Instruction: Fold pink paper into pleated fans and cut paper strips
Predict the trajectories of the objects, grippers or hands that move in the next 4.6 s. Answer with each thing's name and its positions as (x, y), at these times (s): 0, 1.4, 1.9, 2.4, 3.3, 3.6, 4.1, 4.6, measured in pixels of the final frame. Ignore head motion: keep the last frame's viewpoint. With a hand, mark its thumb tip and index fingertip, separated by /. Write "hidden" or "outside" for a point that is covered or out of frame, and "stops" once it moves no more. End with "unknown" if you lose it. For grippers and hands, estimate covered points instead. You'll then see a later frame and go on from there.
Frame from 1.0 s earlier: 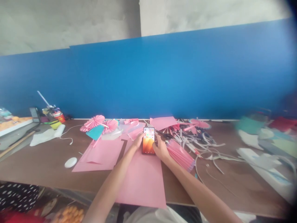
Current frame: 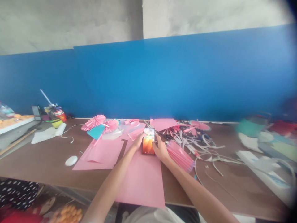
right hand: (155, 143)/(154, 134) (155, 143)/(154, 134) (148, 149)/(153, 132) (149, 146)/(154, 133) (151, 145)/(154, 132) (150, 145)/(154, 132) (153, 141)/(154, 130) (152, 143)/(155, 130)

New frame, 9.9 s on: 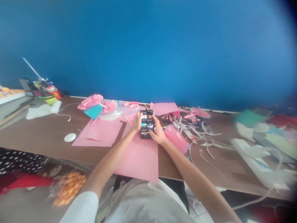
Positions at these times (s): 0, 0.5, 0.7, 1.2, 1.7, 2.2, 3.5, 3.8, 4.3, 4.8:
right hand: (150, 130)/(152, 116) (150, 130)/(152, 116) (151, 130)/(152, 116) (151, 130)/(152, 116) (152, 130)/(153, 116) (152, 130)/(152, 116) (155, 126)/(152, 116) stops

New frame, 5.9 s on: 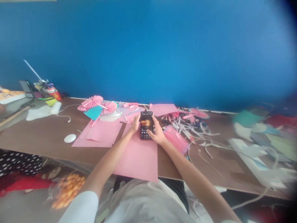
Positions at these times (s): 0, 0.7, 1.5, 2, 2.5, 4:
right hand: (148, 130)/(152, 116) (144, 137)/(151, 116) (150, 128)/(153, 114) (150, 131)/(153, 115) (152, 128)/(153, 114) (152, 127)/(153, 115)

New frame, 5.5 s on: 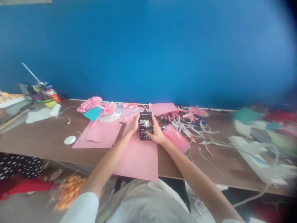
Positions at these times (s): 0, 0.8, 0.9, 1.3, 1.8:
black smartphone: (146, 126) (146, 125) (146, 126) (147, 124) (143, 106)
left hand: (139, 113)/(144, 114) (140, 113)/(144, 116) (140, 113)/(144, 116) (143, 113)/(147, 115) (138, 95)/(142, 99)
right hand: (146, 132)/(152, 115) (146, 131)/(152, 115) (147, 130)/(152, 115) (150, 125)/(157, 113) unknown

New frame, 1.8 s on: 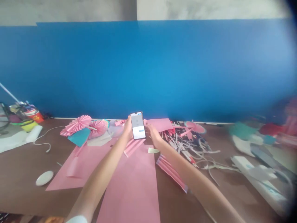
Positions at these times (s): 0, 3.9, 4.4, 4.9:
black smartphone: (138, 126) hidden hidden (149, 87)

